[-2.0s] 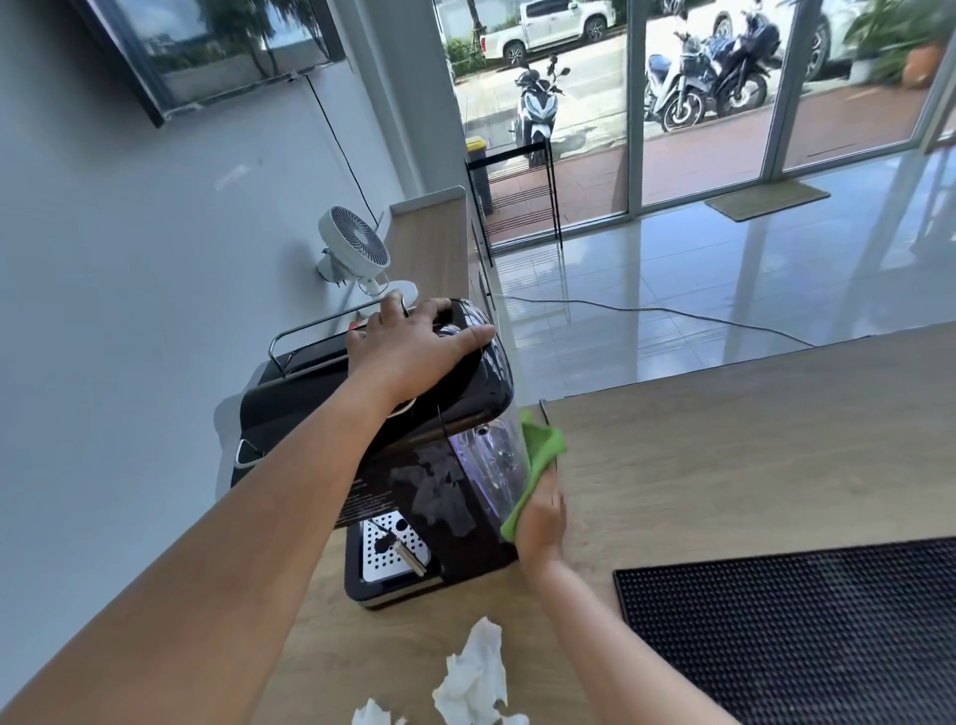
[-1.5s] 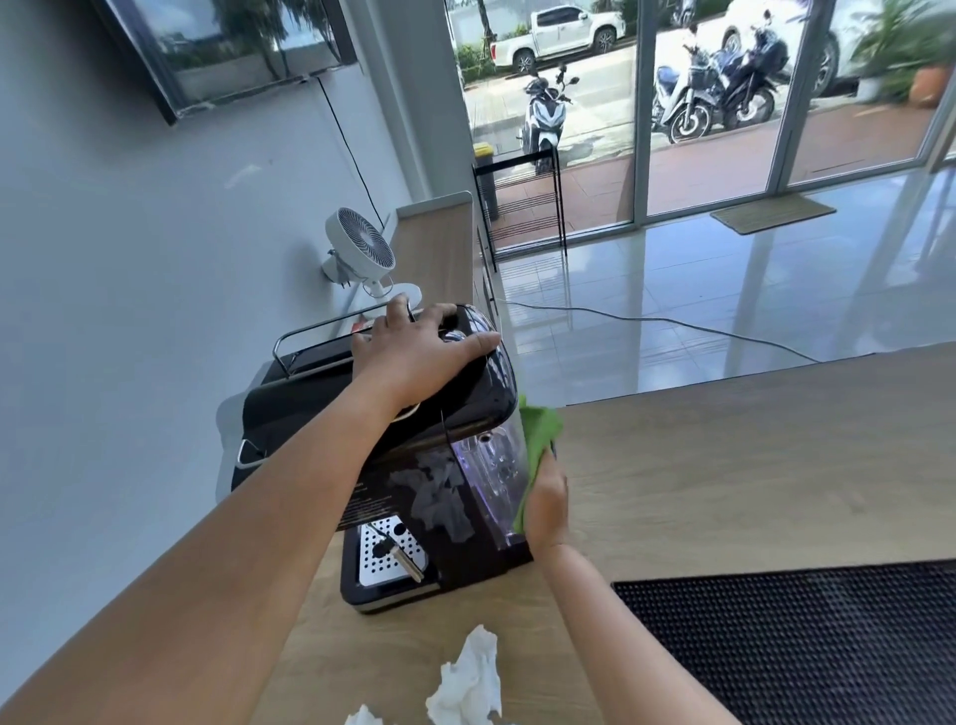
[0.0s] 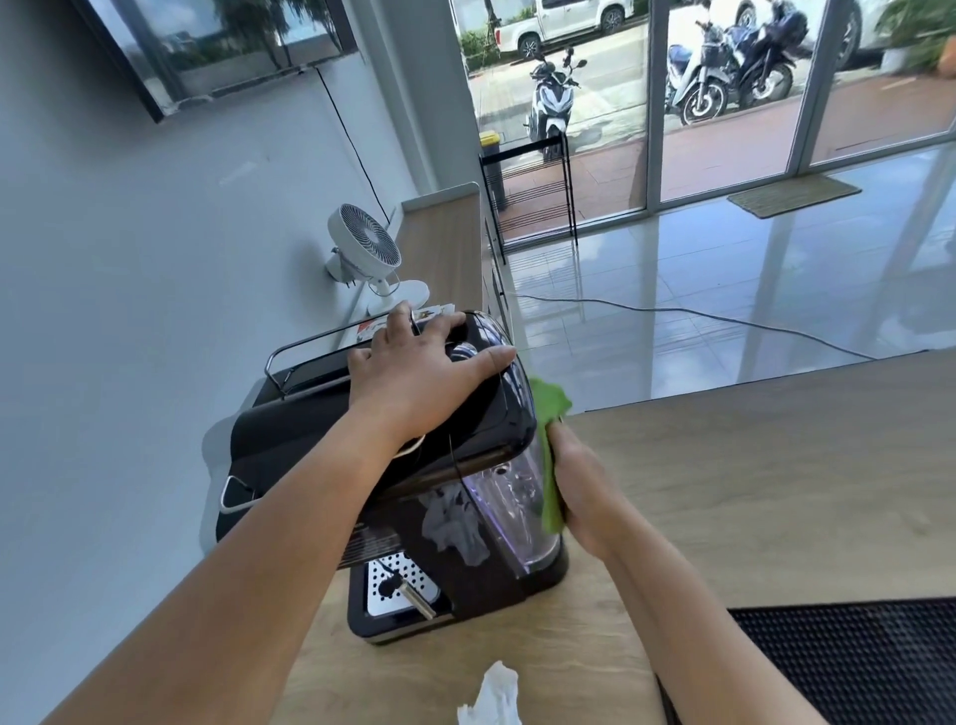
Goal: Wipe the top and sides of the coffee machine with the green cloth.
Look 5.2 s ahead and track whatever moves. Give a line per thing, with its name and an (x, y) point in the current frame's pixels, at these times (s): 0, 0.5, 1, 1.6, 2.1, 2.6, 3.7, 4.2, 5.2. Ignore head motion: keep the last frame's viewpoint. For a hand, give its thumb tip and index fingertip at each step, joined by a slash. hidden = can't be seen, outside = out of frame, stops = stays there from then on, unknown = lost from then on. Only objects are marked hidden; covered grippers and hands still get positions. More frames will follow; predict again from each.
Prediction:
green cloth: (548, 433) (552, 445) (555, 455) (523, 595) (585, 539) (549, 575) (497, 562) (466, 600) (544, 576)
black coffee machine: (411, 478) (410, 474) (405, 479) (404, 489) (408, 496) (405, 498) (407, 484) stops
left hand: (511, 349)/(467, 311) (512, 348)/(470, 312) (514, 347)/(469, 316) (515, 351)/(466, 320) (516, 351)/(462, 318) (512, 354)/(458, 318) (402, 366)/(377, 338) stops
right hand: (543, 418)/(501, 441) (509, 400)/(486, 423) (555, 472)/(533, 494) (514, 643)/(525, 583) (591, 562)/(587, 513) (542, 627)/(557, 562) (536, 592)/(490, 566) (509, 619)/(463, 601) (579, 599)/(526, 583)

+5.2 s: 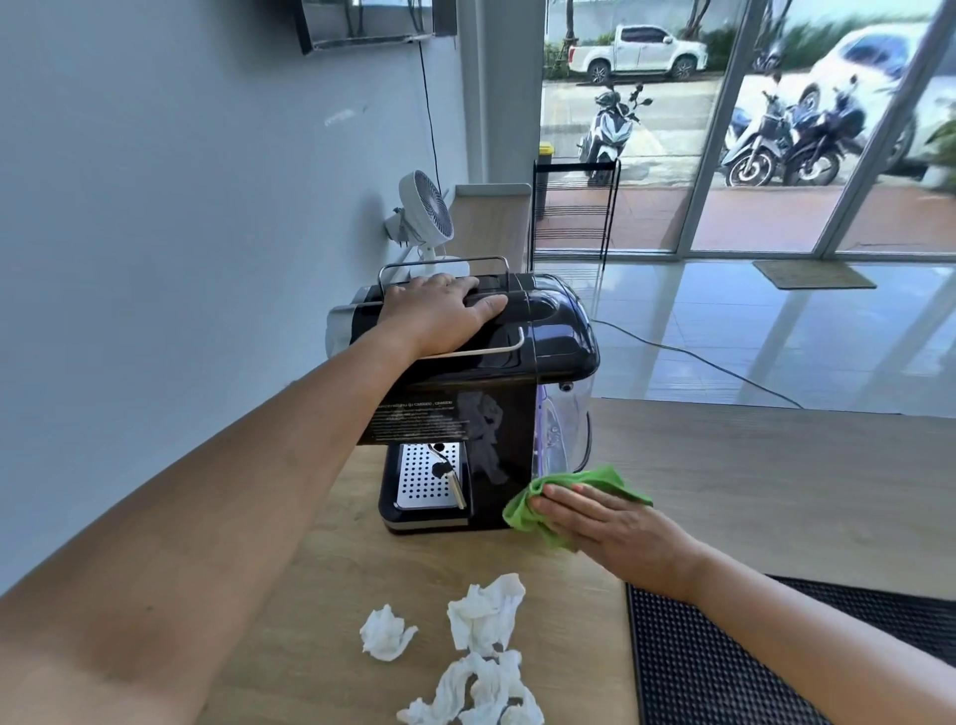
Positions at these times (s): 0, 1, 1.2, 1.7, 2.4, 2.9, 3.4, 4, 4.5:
green cloth: (560, 495) (487, 456) (518, 487) (576, 328) (586, 346) (590, 339) (579, 383) (560, 403) (567, 407)
left hand: (502, 298)/(473, 277) (501, 299)/(475, 277) (501, 296)/(474, 275) (547, 283)/(536, 265) (570, 289)/(538, 267) stops
right hand: (585, 517)/(544, 497) (502, 491)/(465, 460) (550, 516)/(516, 490) (599, 308)/(584, 287) (588, 335)/(554, 339) (597, 324)/(558, 324) (582, 356)/(547, 364) (555, 373)/(528, 401) (572, 380)/(544, 400)

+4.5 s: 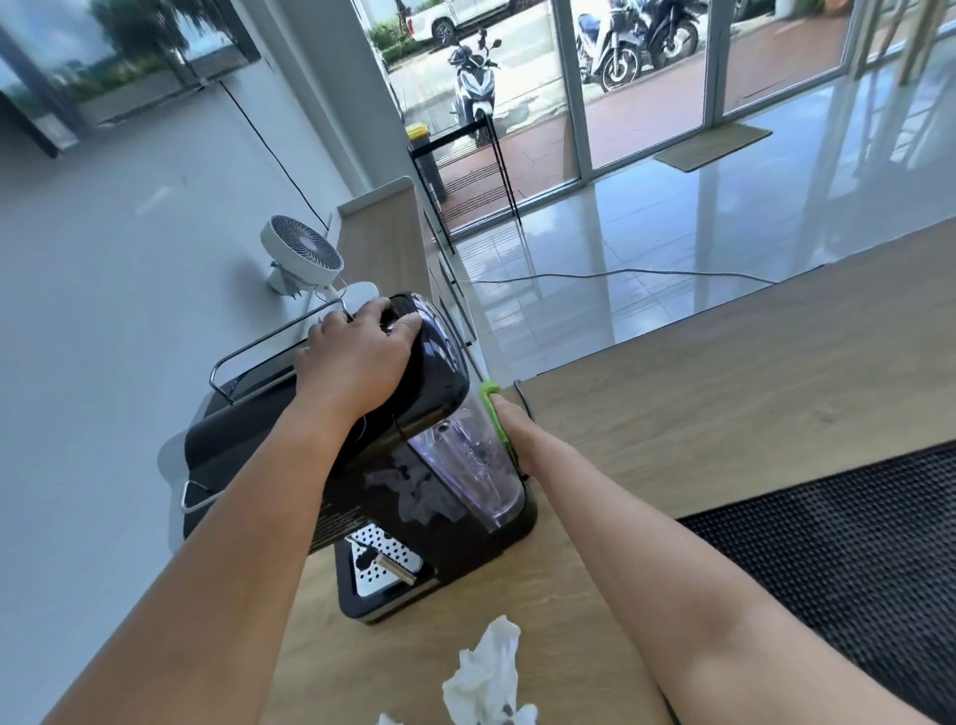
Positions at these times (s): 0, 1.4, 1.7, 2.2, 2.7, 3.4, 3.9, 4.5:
green cloth: (494, 413) (484, 515) (487, 373) (472, 401) (475, 390) (495, 406) (505, 414) (532, 546)
black coffee machine: (373, 460) (368, 471) (371, 474) (363, 473) (360, 471) (373, 465) (374, 469) (359, 486)
left hand: (412, 311)/(385, 299) (409, 313)/(383, 303) (413, 316)/(388, 305) (411, 315)/(385, 302) (408, 315)/(381, 302) (409, 314)/(380, 297) (411, 317)/(381, 303) (307, 270)/(313, 279)
right hand: (485, 385)/(471, 414) (493, 506)/(524, 488) (492, 393)/(468, 378) (478, 400)/(476, 369) (483, 366)/(448, 364) (440, 310)/(414, 330) (503, 413)/(485, 446) (536, 460)/(502, 503)

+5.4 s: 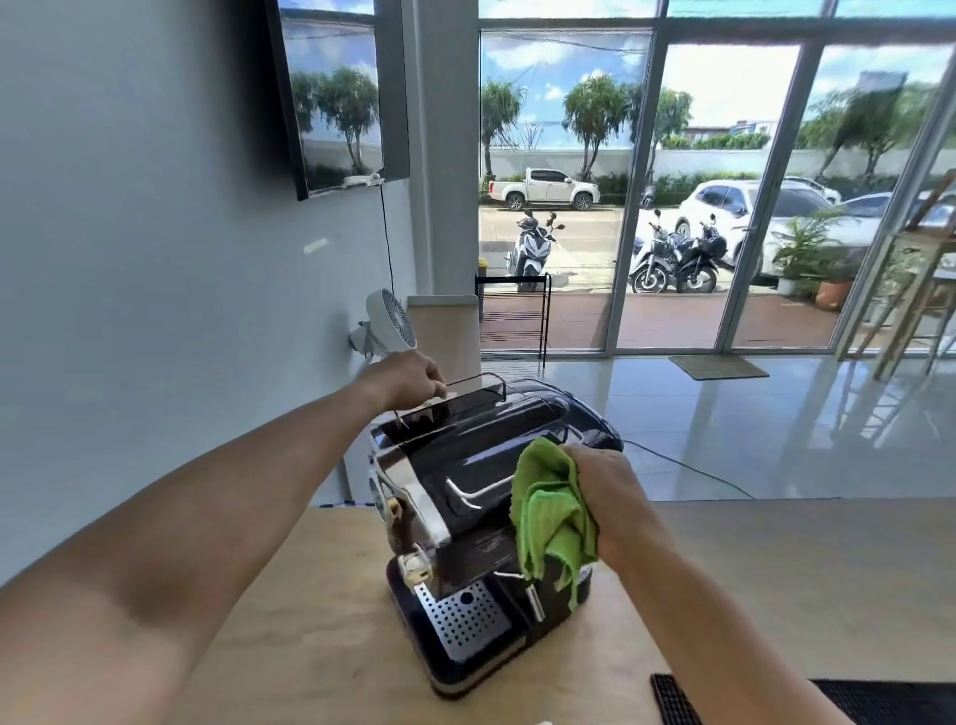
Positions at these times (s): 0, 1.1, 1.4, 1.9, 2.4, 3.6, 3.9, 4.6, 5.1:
green cloth: (550, 511) (626, 438) (631, 447) (561, 399) hidden (565, 389) (531, 401) (477, 438) (488, 454)
black coffee machine: (481, 523) (533, 513) (535, 514) (535, 517) (535, 515) (535, 517) (535, 515) (533, 522) (530, 522)
left hand: (445, 391)/(442, 394) (457, 427)/(454, 443) (460, 418)/(455, 426) (458, 397)/(450, 405) (453, 395)/(452, 397) (452, 398)/(458, 412) (452, 395)/(459, 405) (452, 408)/(455, 436) (448, 409)/(454, 433)
right hand: (548, 456)/(538, 474) (602, 400)/(605, 405) (603, 407)/(608, 418) (541, 354)/(546, 351) (507, 391)/(502, 356) (564, 336)/(550, 337) (512, 403)/(528, 374) (487, 449)/(472, 431) (498, 459)/(481, 451)

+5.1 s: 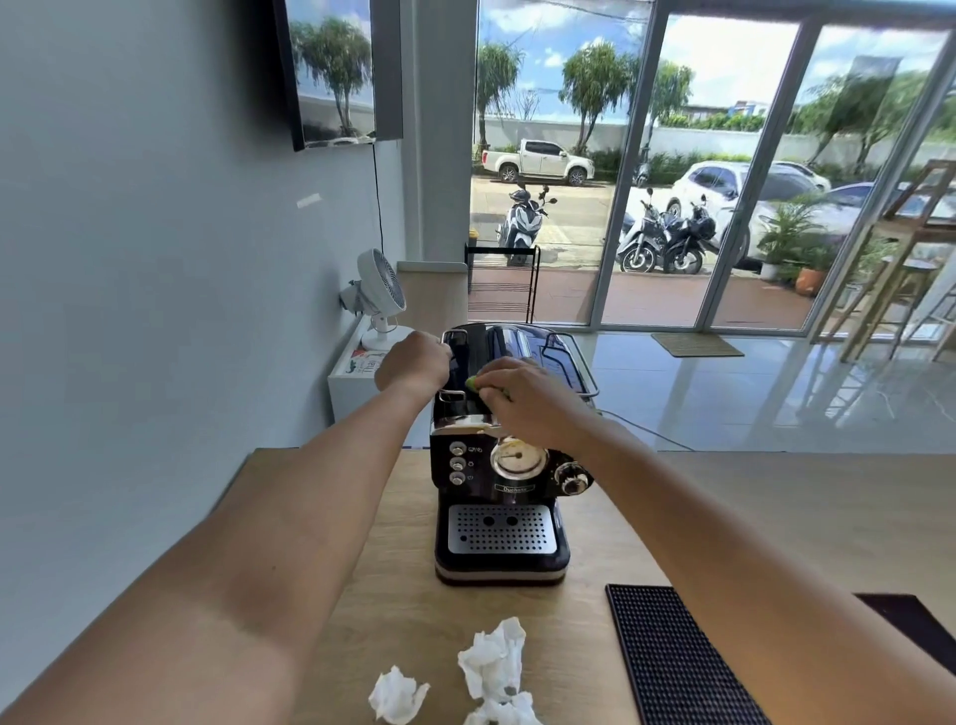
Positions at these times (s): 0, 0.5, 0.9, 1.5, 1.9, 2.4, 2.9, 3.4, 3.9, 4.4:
green cloth: (474, 383) (550, 423) (550, 427) (603, 442) (553, 426) (529, 398) (550, 345) (494, 331) (479, 387) (583, 432)
left hand: (438, 348)/(443, 369) (433, 349)/(436, 361) (431, 350)/(437, 362) (428, 350)/(433, 363) (429, 349)/(429, 356) (426, 358)/(434, 363) (432, 354)/(436, 363) (429, 353)/(439, 365) stops
right hand: (482, 385)/(467, 381) (473, 461)/(444, 453) (544, 463)/(511, 444) (636, 448)/(607, 438) (592, 435)/(553, 425) (531, 408)/(518, 385) (536, 298)/(535, 299) (490, 340)/(488, 323) (492, 393)/(463, 392) (559, 407)/(515, 415)

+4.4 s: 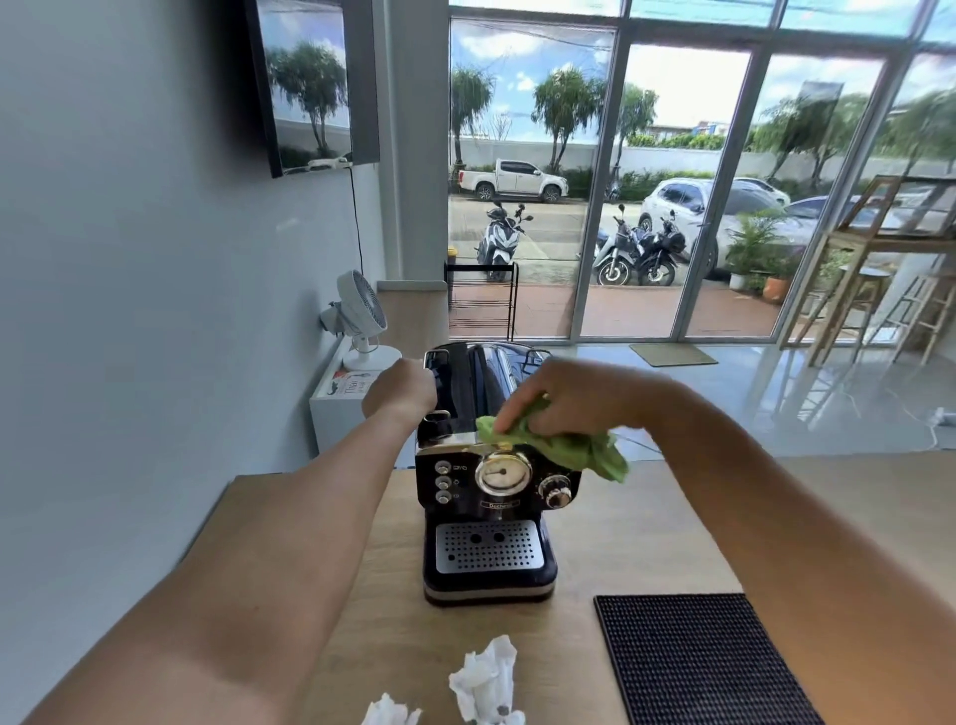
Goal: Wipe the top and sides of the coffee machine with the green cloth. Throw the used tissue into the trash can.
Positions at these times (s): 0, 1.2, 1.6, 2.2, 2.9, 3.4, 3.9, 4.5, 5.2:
green cloth: (560, 445) (478, 407) (506, 441) (552, 452) (590, 412) (597, 455) (675, 564) (767, 658) (757, 654)
left hand: (416, 383)/(422, 389) (414, 383)/(420, 392) (420, 388)/(422, 393) (416, 397)/(424, 402) (409, 405)/(420, 410) (414, 409)/(419, 411) (583, 504)/(575, 498) (737, 606)/(726, 595) (735, 597)/(720, 596)
right hand: (536, 423)/(494, 432) (467, 436)/(457, 419) (528, 473)/(498, 457) (584, 495)/(547, 454) (612, 429)/(583, 396) (612, 467)/(579, 442) (676, 511)/(653, 483) (767, 632)/(738, 570) (810, 667)/(762, 609)

